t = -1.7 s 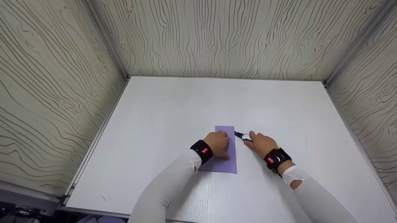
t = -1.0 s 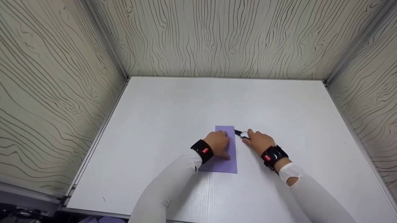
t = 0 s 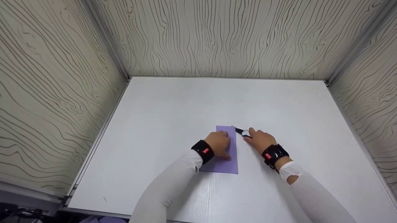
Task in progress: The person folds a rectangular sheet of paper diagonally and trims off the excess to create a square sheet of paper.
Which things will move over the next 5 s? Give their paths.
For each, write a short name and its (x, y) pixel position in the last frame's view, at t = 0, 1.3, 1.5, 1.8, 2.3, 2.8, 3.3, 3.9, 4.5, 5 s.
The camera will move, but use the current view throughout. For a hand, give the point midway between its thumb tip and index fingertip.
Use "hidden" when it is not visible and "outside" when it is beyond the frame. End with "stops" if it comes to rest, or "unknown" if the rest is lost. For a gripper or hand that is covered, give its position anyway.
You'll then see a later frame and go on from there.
black and yellow utility knife: (245, 133) (265, 126) (279, 126) (288, 126) (293, 128) (299, 131) (302, 136) stops
purple square paper sheet: (213, 164) (216, 159) (216, 159) (216, 159) (217, 152) (218, 150) (223, 140) (221, 134) (225, 135) (232, 134)
narrow purple paper strip: (231, 149) (231, 144) (231, 144) (231, 144) (231, 144) (230, 143) (234, 133) (234, 126) (240, 128) (260, 128)
left hand: (232, 157) (234, 153) (234, 153) (232, 155) (217, 165) (214, 163) (221, 154) (222, 152) stops
right hand: (252, 142) (275, 138) (284, 136) (293, 138) (299, 138) (307, 139) (274, 132) (228, 148) (235, 149) (253, 146)

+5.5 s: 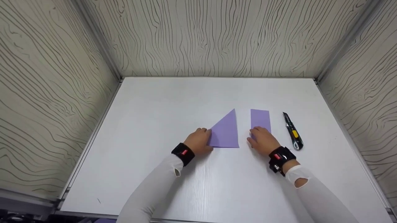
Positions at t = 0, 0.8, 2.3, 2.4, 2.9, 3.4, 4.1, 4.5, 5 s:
purple square paper sheet: (226, 133) (225, 132) (226, 123) (226, 124) (222, 125) (219, 129) (220, 133) stops
left hand: (216, 145) (216, 145) (219, 128) (216, 126) (206, 128) (206, 132) (210, 139) (211, 139) (220, 145)
right hand: (254, 139) (242, 133) (244, 129) (246, 130) (249, 140) (245, 148) (246, 151) (245, 147) (230, 145)

